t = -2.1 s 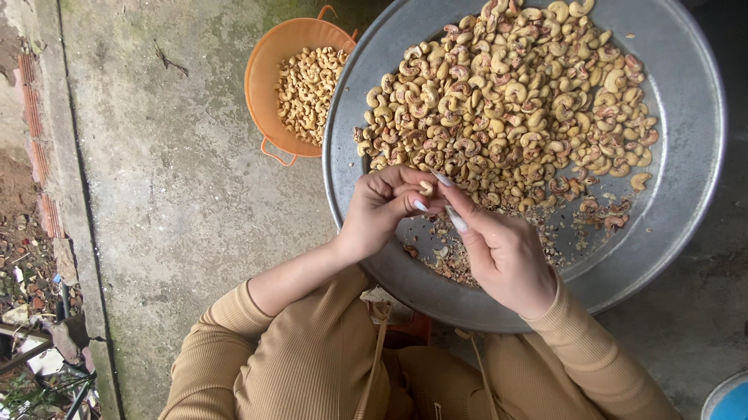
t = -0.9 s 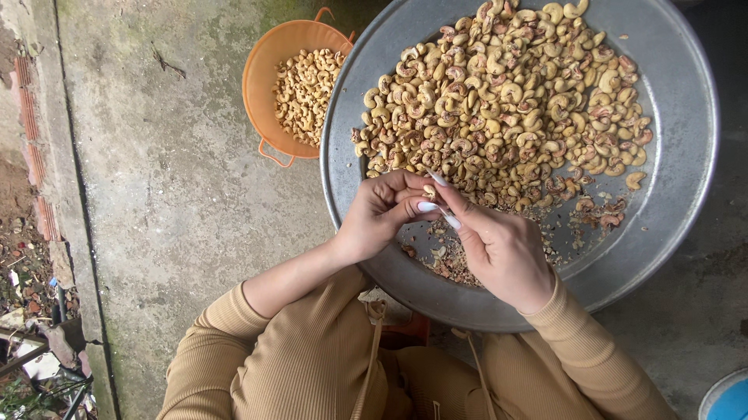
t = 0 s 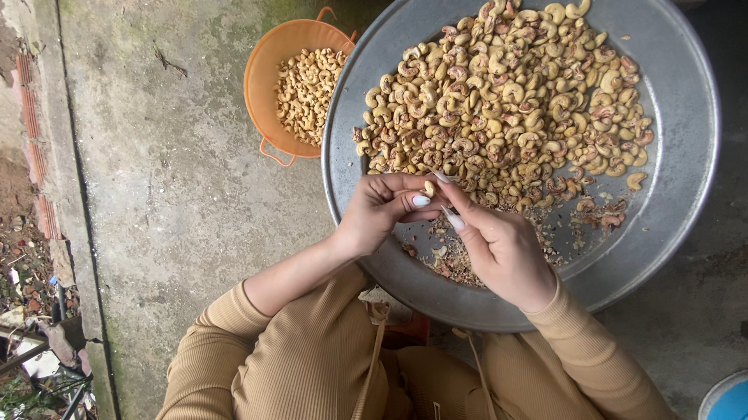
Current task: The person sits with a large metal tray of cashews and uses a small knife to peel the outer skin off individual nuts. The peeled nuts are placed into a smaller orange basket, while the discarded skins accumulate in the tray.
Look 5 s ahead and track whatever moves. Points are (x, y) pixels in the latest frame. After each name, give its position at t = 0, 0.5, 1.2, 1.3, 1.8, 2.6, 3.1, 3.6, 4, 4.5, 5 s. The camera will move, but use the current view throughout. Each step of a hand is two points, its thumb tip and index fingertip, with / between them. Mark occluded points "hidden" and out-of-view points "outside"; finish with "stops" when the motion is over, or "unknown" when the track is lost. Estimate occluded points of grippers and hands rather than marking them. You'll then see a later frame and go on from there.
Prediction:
small knife: (445, 210) (478, 204) (453, 208) (440, 209) stops
cashew nut: hidden hidden (419, 174) (426, 190) (428, 194) (426, 193) (424, 197) stops
left hand: (429, 195)/(439, 182) (380, 161)/(377, 150) (417, 182)/(425, 163) (426, 192)/(434, 167) (426, 203)/(434, 183) (431, 206)/(432, 182) (436, 215)/(432, 188) (434, 213)/(431, 189) (443, 217)/(437, 192) (437, 216)/(426, 193) (427, 209)/(419, 188)
right hand: (470, 220)/(446, 188) (495, 212)/(477, 173) (472, 219)/(451, 185) (460, 218)/(440, 183) (456, 215)/(433, 184) (462, 214)/(439, 179) (462, 217)/(437, 185) (463, 221)/(437, 187) (463, 219)/(436, 183) (465, 219)/(435, 190) (460, 220)/(435, 191)

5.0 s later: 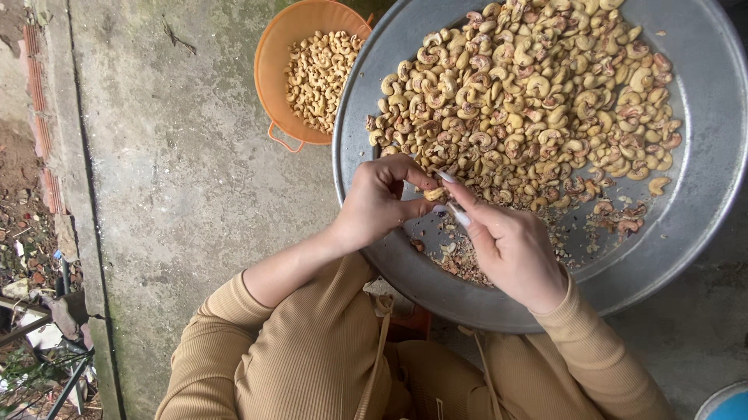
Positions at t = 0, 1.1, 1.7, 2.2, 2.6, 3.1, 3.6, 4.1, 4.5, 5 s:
small knife: (451, 205) hidden (455, 199) (451, 212) (451, 212) (453, 203) (465, 199) (451, 193) (476, 187) (466, 192)
cashew nut: (435, 194) (432, 193) (439, 178) (439, 188) (441, 183) (440, 186) (431, 178) (439, 192) (343, 151) hidden
left hand: (440, 204)/(433, 181) (439, 201)/(434, 182) (430, 183)/(446, 173) (450, 200)/(453, 181) (448, 194)/(453, 180) (443, 194)/(445, 179) (430, 177)/(446, 194) (435, 202)/(440, 210) (331, 124)/(344, 176) (388, 166)/(404, 152)
right hand: (474, 217)/(450, 186) (470, 216)/(446, 180) (475, 213)/(454, 179) (468, 212)/(449, 173) (471, 211)/(449, 175) (474, 214)/(450, 176) (473, 212)/(455, 172) (455, 201)/(444, 165) (474, 200)/(467, 160) (467, 202)/(452, 166)

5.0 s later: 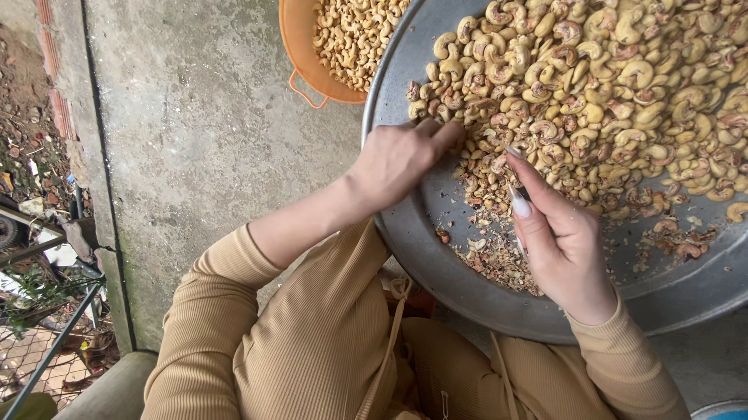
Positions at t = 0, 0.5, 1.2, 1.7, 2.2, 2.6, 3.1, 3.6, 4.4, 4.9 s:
small knife: (520, 192) (506, 189) (487, 184) (484, 185) (505, 186) (523, 187) (527, 201) (522, 205) (510, 196) (527, 193)
cashew nut: hidden (458, 137) (475, 164) (470, 168) (473, 170) (462, 155) hidden hidden hidden hidden
left hand: (425, 141)/(447, 127) (452, 142)/(476, 129) (472, 175)/(483, 151) (465, 179)/(476, 162) (473, 184)/(478, 165) (461, 168)/(470, 143) (447, 150)/(436, 139) (405, 141)/(438, 125) (466, 170)/(470, 159) (462, 158)/(487, 139)
right hand: (519, 204)/(509, 158) (505, 203)/(507, 160) (498, 191)/(492, 149) (496, 200)/(487, 155) (506, 187)/(491, 153) (522, 200)/(529, 147) (524, 212)/(525, 165) (520, 216)/(513, 170) (508, 208)/(510, 156) (527, 205)/(539, 148)

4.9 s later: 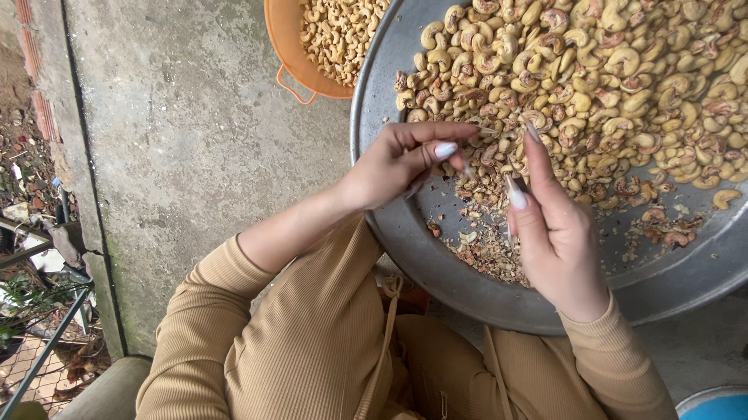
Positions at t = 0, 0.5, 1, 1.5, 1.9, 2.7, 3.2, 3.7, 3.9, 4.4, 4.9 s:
small knife: (517, 183) (479, 210) (474, 202) (478, 199) (478, 208) (475, 202) (476, 201) (474, 195) (482, 194) (517, 194) (511, 199)
cashew nut: hidden (451, 172) (456, 173) (464, 178) (464, 184) (463, 178) (464, 175) (464, 174) (469, 176) hidden hidden
left hand: (451, 149)/(475, 130) (462, 183)/(477, 173) (461, 181)/(472, 184) (467, 196)/(468, 184) (464, 198)/(462, 194) (455, 192)/(452, 192) (456, 189)/(453, 188) (455, 187)/(448, 196) (461, 187)/(459, 202) (450, 198)/(454, 217) unknown
right hand: (517, 195)/(528, 138) (484, 221)/(472, 171) (486, 218)/(468, 172) (482, 214)/(473, 170) (485, 222)/(470, 170) (483, 217)/(475, 165) (485, 213)/(475, 164) (485, 208)/(480, 166) (487, 209)/(479, 161) (513, 210)/(513, 153) (512, 215)/(504, 163)

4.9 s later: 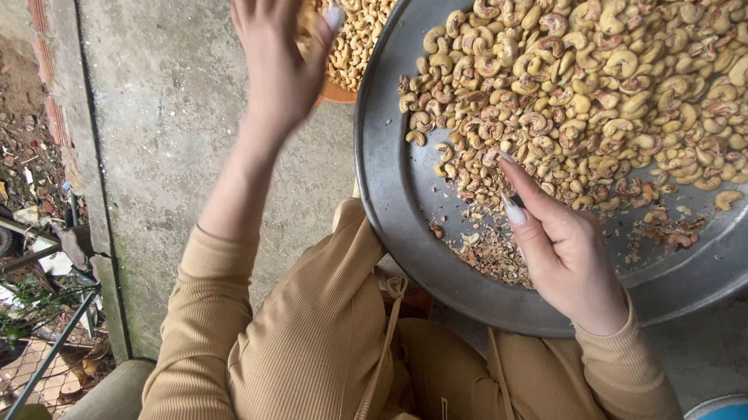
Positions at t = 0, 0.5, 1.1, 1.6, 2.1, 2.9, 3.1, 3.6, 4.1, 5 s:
small knife: (513, 199) (508, 208) (485, 198) (487, 201) (533, 187) (489, 199) (488, 197) (488, 201) (481, 206) (470, 204)
cashew nut: hidden hidden hidden hidden hidden (465, 164) (471, 169) (470, 178) (469, 181) (460, 178)
right hand: (514, 215)/(506, 164) (508, 224)/(497, 173) (488, 212)/(483, 158) (492, 217)/(487, 166) (529, 206)/(520, 153) (495, 215)/(490, 163) (495, 214)/(488, 163) (492, 219)/(484, 165) (490, 222)/(481, 167) (483, 216)/(474, 170)

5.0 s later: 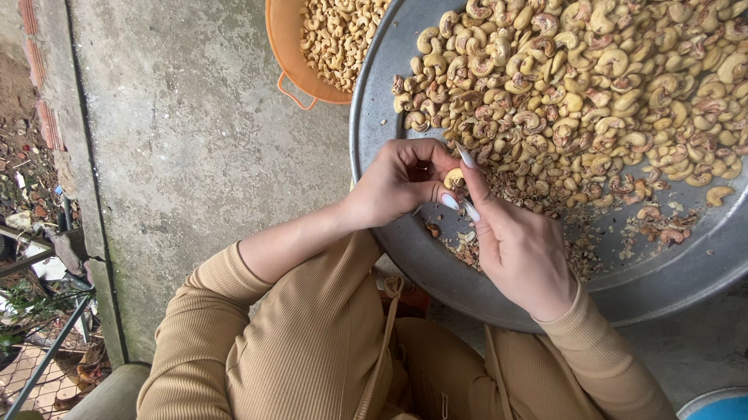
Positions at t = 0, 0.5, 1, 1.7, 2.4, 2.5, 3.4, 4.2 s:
small knife: (464, 203) (486, 197) (511, 191) (508, 197) (505, 201) (506, 201) (508, 201) (486, 199)
left hand: (457, 199)/(459, 177) (458, 202)/(456, 190) (438, 158)/(430, 154) (445, 176)/(459, 161) (442, 155)/(453, 156) (441, 157)/(457, 155) (423, 134)/(450, 118) (460, 179)/(482, 169)
right hand: (478, 215)/(467, 169) (486, 203)/(474, 170) (509, 205)/(506, 156) (507, 212)/(502, 164) (504, 216)/(494, 168) (504, 216)/(494, 167) (506, 216)/(496, 169) (491, 213)/(483, 163)

